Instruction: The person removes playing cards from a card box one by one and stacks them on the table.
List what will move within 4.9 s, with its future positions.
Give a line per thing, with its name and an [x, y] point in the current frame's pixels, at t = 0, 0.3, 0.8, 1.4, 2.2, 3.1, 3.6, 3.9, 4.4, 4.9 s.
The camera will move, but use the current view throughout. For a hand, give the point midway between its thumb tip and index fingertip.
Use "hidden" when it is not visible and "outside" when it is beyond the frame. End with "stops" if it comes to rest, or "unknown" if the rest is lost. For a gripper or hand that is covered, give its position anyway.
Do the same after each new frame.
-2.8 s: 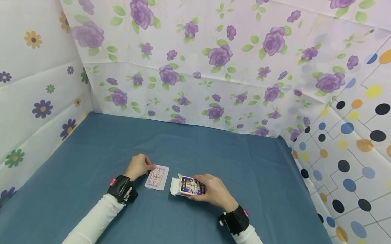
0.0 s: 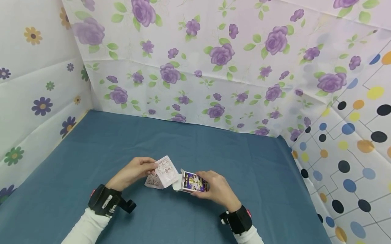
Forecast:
red-patterned playing card: [166, 171] [156, 172] [156, 174] [157, 175] [156, 167] [156, 167] [156, 167] [156, 167] [156, 167] hidden
red-patterned playing card: hidden hidden hidden hidden hidden [179, 180] [173, 178] [170, 176] [167, 174] [155, 173]
left hand: [158, 164] [154, 160] [152, 164] [153, 165] [178, 175] [178, 183] [170, 177] [165, 176] [158, 170] [153, 162]

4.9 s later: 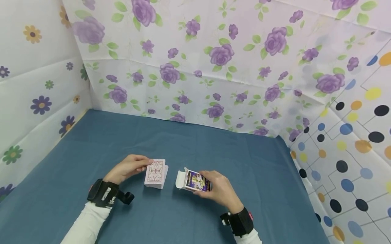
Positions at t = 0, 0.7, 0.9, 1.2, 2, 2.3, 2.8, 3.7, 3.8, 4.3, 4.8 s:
red-patterned playing card: hidden hidden hidden hidden hidden hidden hidden [174, 175] [173, 174] [169, 170] [166, 166]
left hand: [152, 161] [148, 162] [149, 163] [150, 166] [151, 166] [151, 166] [175, 171] [178, 182] [177, 181] [166, 173] [161, 169]

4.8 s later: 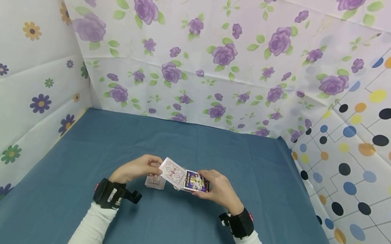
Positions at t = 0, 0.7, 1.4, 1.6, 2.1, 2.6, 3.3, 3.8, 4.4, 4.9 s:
red-patterned playing card: [172, 172] [151, 173] [157, 175] [156, 176] [151, 172] [151, 172] [151, 172] [151, 172] hidden hidden
red-patterned playing card: hidden hidden hidden hidden hidden hidden [173, 174] [169, 169] [156, 168] [156, 173]
left hand: [162, 170] [150, 161] [151, 165] [151, 166] [178, 175] [178, 181] [169, 170] [161, 166] [154, 159] [153, 165]

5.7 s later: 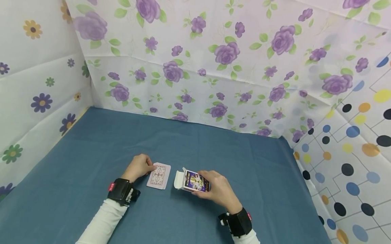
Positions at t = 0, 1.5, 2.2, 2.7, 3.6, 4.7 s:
red-patterned playing card: hidden [178, 176] [170, 163] [157, 169] [160, 175] [155, 173]
left hand: [153, 167] [174, 175] [161, 159] [154, 159] [153, 168] [177, 180]

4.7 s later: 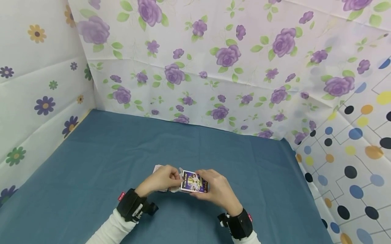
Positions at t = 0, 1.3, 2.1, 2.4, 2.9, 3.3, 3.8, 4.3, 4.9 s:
red-patterned playing card: hidden [172, 171] [160, 172] [157, 174] [158, 177] [158, 178] [160, 178] [159, 186] [159, 186]
left hand: [179, 182] [163, 167] [158, 161] [153, 164] [153, 168] [152, 171] [154, 170] [179, 177] [177, 179]

